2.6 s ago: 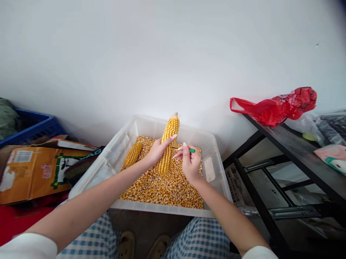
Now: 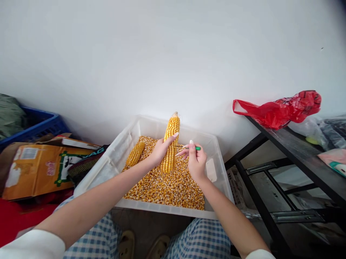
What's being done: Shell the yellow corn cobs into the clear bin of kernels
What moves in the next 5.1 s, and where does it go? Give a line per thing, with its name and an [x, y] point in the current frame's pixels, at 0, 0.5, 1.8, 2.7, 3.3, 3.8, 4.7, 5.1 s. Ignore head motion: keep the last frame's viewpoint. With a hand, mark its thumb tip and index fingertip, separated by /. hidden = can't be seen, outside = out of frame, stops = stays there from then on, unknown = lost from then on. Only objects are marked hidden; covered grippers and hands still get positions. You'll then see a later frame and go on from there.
left hand: [175, 138]/[175, 144] [175, 138]/[175, 144] [172, 136]/[175, 143] [177, 139]/[176, 145] [181, 146]/[177, 145] [180, 150]/[178, 144] [177, 140]/[175, 145] [179, 142]/[174, 145]
right hand: [191, 145]/[186, 147] [191, 146]/[187, 147] [195, 145]/[191, 147] [189, 147]/[184, 149] [190, 143]/[186, 149] [194, 138]/[187, 146] [192, 142]/[186, 146] [191, 142]/[185, 146]

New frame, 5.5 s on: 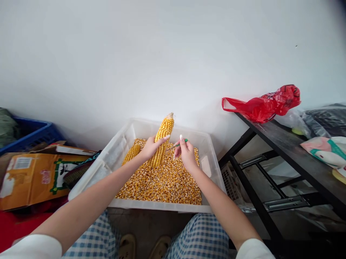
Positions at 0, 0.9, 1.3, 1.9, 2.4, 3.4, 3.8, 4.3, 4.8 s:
right hand: [183, 139]/[178, 145] [180, 143]/[176, 144] [179, 144]/[175, 146] [189, 136]/[183, 142] [187, 138]/[181, 143] [186, 138]/[181, 144] stops

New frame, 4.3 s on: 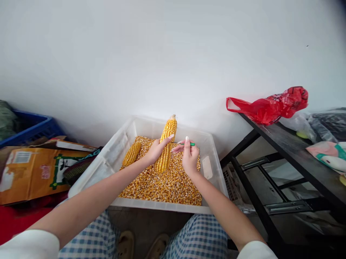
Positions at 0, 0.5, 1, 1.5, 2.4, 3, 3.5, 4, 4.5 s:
right hand: [187, 142]/[181, 144] [188, 140]/[182, 144] [189, 136]/[184, 142] [191, 137]/[185, 142] [193, 137]/[186, 141] [192, 138]/[186, 141] [184, 143]/[178, 146] [189, 138]/[183, 144] [192, 138]/[185, 144]

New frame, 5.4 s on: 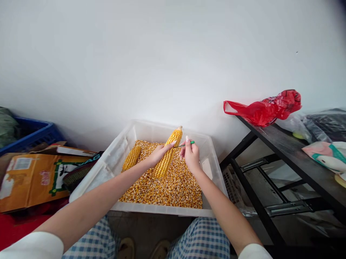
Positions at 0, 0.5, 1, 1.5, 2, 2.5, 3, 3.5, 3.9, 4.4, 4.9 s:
right hand: [189, 139]/[184, 145] [189, 139]/[184, 146] [189, 141]/[183, 146] [187, 141]/[183, 148] [194, 137]/[188, 143] [191, 139]/[185, 144] [186, 144]/[182, 147] [192, 144]/[186, 148] [189, 143]/[183, 147] [185, 146]/[180, 149] [189, 142]/[184, 148]

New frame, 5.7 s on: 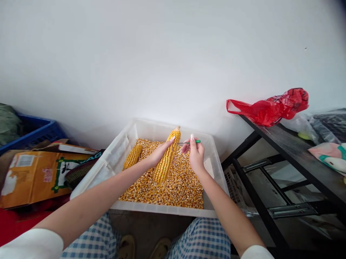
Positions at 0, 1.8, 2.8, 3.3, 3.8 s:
right hand: [193, 138]/[188, 143] [193, 137]/[187, 143] [189, 139]/[184, 143] [188, 140]/[182, 146] [194, 137]/[188, 142]

